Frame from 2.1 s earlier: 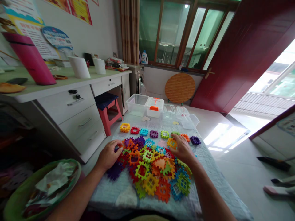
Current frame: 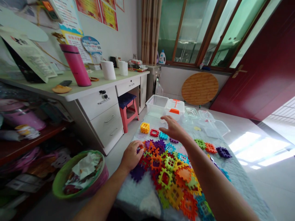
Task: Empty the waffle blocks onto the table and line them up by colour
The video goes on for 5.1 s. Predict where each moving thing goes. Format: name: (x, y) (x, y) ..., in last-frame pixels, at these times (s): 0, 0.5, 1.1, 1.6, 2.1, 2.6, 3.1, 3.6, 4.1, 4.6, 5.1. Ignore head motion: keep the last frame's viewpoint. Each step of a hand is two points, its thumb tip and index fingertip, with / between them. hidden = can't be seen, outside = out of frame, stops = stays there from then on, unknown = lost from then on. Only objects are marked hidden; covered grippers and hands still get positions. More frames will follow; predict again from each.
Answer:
orange open-frame waffle block: hidden (141, 147) (143, 142) (163, 152) hidden hidden hidden hidden hidden hidden hidden
left hand: (142, 149)/(143, 147) (142, 149)/(144, 145) (142, 141)/(142, 137) (162, 150)/(162, 146) (174, 156)/(177, 155) (175, 162)/(180, 164) (178, 164)/(183, 162) (193, 165)/(197, 161) (178, 172)/(181, 165) (181, 170)/(184, 173) (192, 172)/(195, 170)
right hand: (160, 129)/(159, 119) (211, 165)/(208, 160) (215, 167)/(210, 164) (231, 168)/(226, 167) (233, 168)/(228, 166) (235, 168)/(229, 168) stops

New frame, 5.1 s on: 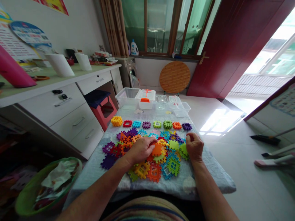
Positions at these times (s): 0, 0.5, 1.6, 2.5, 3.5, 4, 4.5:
dark orange waffle block: hidden (154, 148) (153, 144) (155, 146) (157, 145) (158, 146) (159, 144)
left hand: (154, 146)/(158, 144) (136, 147)/(140, 139) (154, 153)/(156, 140) (156, 156)/(157, 146) (152, 153)/(161, 144) (153, 154)/(163, 145) (153, 150)/(164, 145)

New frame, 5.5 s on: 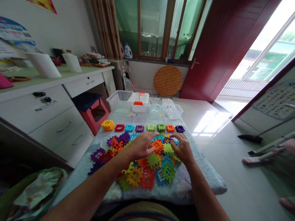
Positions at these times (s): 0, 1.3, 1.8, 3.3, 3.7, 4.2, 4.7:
dark orange waffle block: (157, 147) (156, 146) (158, 144) (176, 122) (171, 126) stops
left hand: (153, 148)/(159, 135) (107, 141)/(107, 139) stops
right hand: (172, 140)/(170, 137) (159, 152)/(150, 143) (159, 150)/(157, 140) (176, 127)/(174, 121) (170, 131)/(170, 123) (170, 131)/(168, 124) (169, 147)/(165, 140)

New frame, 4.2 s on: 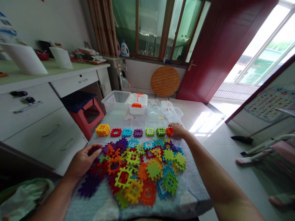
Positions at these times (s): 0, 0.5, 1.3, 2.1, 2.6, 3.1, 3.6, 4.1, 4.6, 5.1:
green waffle block: (169, 155) (169, 155) (171, 147) (168, 154) (168, 153) (169, 153) (168, 154) (168, 154) (170, 145) (168, 127)
left hand: (102, 149)/(102, 147) (103, 150)/(102, 147) (139, 209)/(143, 174) (144, 197)/(146, 172) (98, 154)/(99, 147) unknown
right hand: (170, 136)/(168, 129) (171, 154)/(166, 147) (171, 154)/(167, 142) (169, 161)/(163, 148) (169, 161)/(163, 145) (169, 160)/(162, 146) (168, 160)/(162, 147) (170, 161)/(163, 148) (169, 150)/(164, 138) (168, 132)/(163, 121)

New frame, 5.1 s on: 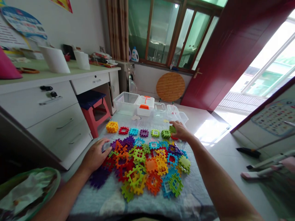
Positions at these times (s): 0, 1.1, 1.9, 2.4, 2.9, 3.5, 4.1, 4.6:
green waffle block: (173, 130) (176, 134) (170, 132) (165, 132) stops
solid lime green waffle block: hidden hidden (164, 159) (164, 159) (164, 159) (164, 159) (155, 132) (156, 132)
right hand: (173, 134)/(169, 124) (175, 139)/(173, 131) (170, 138)/(166, 131) (167, 137)/(162, 131) (181, 149)/(178, 141) (167, 163)/(161, 152) (158, 135)/(154, 130) (157, 135)/(155, 127)

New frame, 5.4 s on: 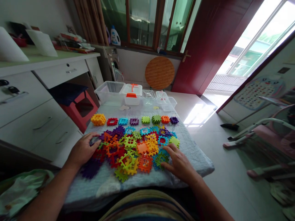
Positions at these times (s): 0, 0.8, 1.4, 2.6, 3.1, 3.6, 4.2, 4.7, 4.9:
green window waffle block: (161, 160) (163, 140) (169, 134) (172, 134) (160, 116) (155, 118) stops
solid lime green waffle block: (174, 142) (174, 142) (174, 142) (174, 142) (174, 142) (174, 142) (174, 142) (173, 138) (172, 136)
right hand: (162, 163)/(161, 150) (163, 144)/(163, 143) (169, 139)/(164, 129) (171, 137)/(170, 126) (162, 120)/(158, 111) (160, 120)/(153, 112) (165, 118)/(162, 110) (171, 142)/(168, 134) (171, 138)/(168, 133)

